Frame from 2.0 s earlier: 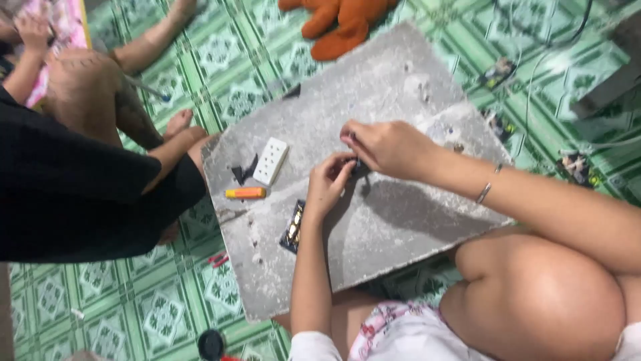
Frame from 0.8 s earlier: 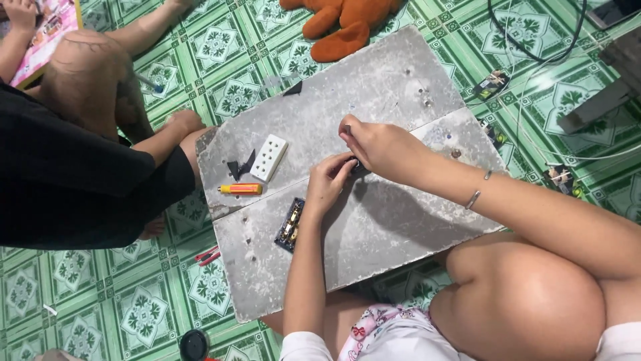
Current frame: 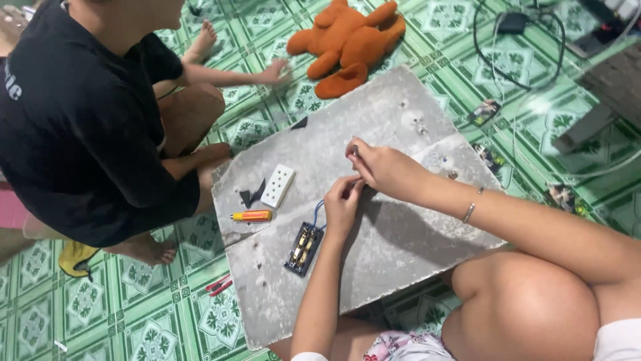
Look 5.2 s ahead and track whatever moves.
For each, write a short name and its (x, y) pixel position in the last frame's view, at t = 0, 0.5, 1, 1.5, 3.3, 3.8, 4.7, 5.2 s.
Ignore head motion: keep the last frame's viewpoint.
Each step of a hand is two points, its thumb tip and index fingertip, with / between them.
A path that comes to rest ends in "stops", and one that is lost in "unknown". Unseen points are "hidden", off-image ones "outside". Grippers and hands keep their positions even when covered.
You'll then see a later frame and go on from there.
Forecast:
thin metal screwdriver: (357, 157) (364, 156) (366, 167) (363, 175) (362, 172) (350, 173) (355, 172) (357, 177)
right hand: (357, 161)/(355, 156) (361, 151)/(359, 152) (364, 160)/(374, 164) (432, 160)/(431, 155) (453, 329)/(437, 309) (404, 197)/(395, 147) (362, 174)/(359, 168) (358, 180)/(357, 172)

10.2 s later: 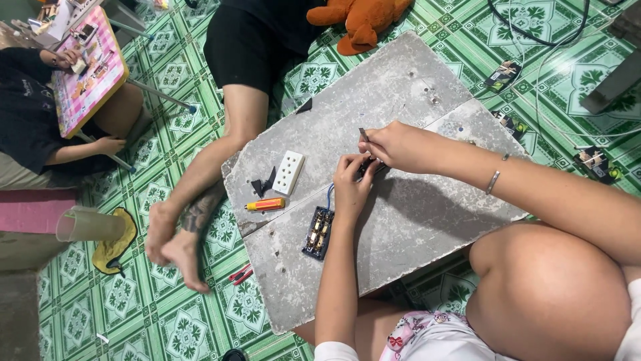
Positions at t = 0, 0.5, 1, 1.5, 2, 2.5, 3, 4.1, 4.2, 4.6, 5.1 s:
thin metal screwdriver: (367, 141) (373, 143) (364, 142) (349, 163) (353, 152) (370, 139) (376, 140) (370, 141) (369, 141) (362, 153) (364, 149)
small black electrical switch block: (375, 167) (378, 168) (370, 166) (365, 178) (372, 175) (379, 169) (380, 165) (378, 170) (378, 171) (370, 173) (372, 173)
left hand: (375, 163)/(371, 158) (375, 162)/(373, 157) (386, 167)/(366, 146) (382, 174)/(369, 165) (369, 163)/(368, 165) (373, 162)/(372, 162) (370, 165)/(369, 163) (372, 164)/(372, 158) (373, 164)/(372, 158) (369, 166)/(369, 160) (366, 166)/(368, 160)
right hand: (370, 146)/(375, 152) (359, 129)/(361, 136) (362, 132)/(369, 148) (349, 164)/(356, 165) (352, 155)/(360, 163) (367, 137)/(374, 148) (368, 128)/(375, 142) (364, 135)/(372, 146) (364, 136)/(372, 146) (361, 153)/(368, 148) (361, 150)/(368, 148)

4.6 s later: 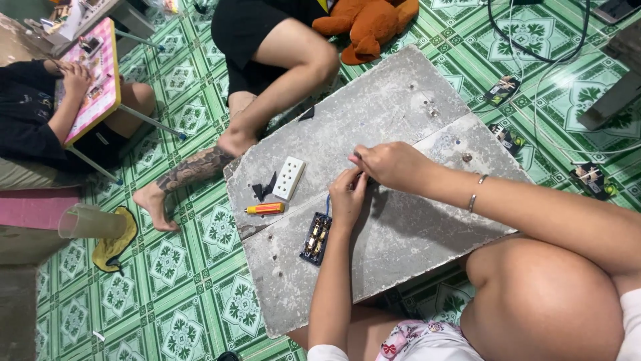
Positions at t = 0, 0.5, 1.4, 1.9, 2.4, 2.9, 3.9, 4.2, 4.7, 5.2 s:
thin metal screwdriver: (360, 160) (361, 157) (367, 147) (365, 155) (364, 159) stops
right hand: (358, 161)/(365, 156) (358, 158)/(365, 156) (360, 145)/(352, 127) (362, 139)/(348, 131) (353, 145)/(346, 145) (356, 145)/(340, 141) (361, 153)/(340, 144) (361, 153)/(340, 143) (359, 153)/(338, 143) (363, 159)/(355, 154)

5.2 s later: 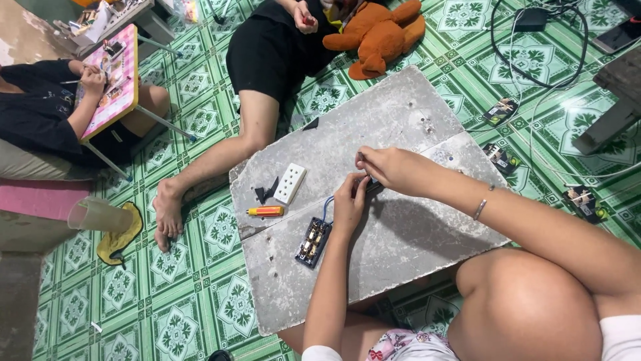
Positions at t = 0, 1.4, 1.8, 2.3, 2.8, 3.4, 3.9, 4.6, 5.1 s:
right hand: (368, 166)/(360, 160) (367, 173)/(358, 167) (367, 176)/(362, 175) (366, 173)/(364, 174) (365, 174)/(365, 173) (366, 174)/(364, 172) (365, 172)/(360, 169) (363, 174)/(360, 174) (364, 167)/(368, 171)

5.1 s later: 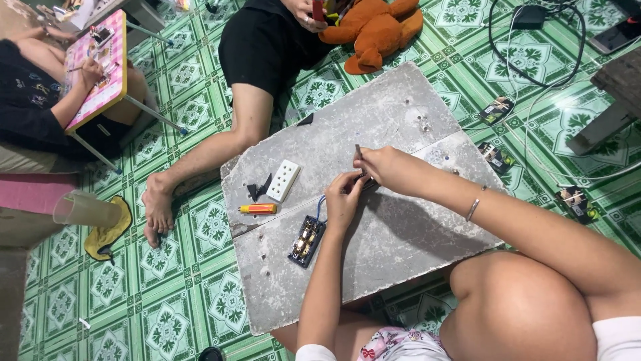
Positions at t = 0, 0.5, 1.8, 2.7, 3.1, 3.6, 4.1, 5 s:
thin metal screwdriver: (361, 159) (361, 163) (361, 171) (358, 171) (356, 168) (352, 166) (351, 168) (356, 164)
right hand: (361, 164)/(365, 168) (350, 152)/(345, 149) (358, 158)/(359, 160) (354, 162)/(358, 164) (354, 162)/(356, 162) (351, 164)/(358, 165) (353, 167)/(358, 167) (357, 166)/(362, 165)

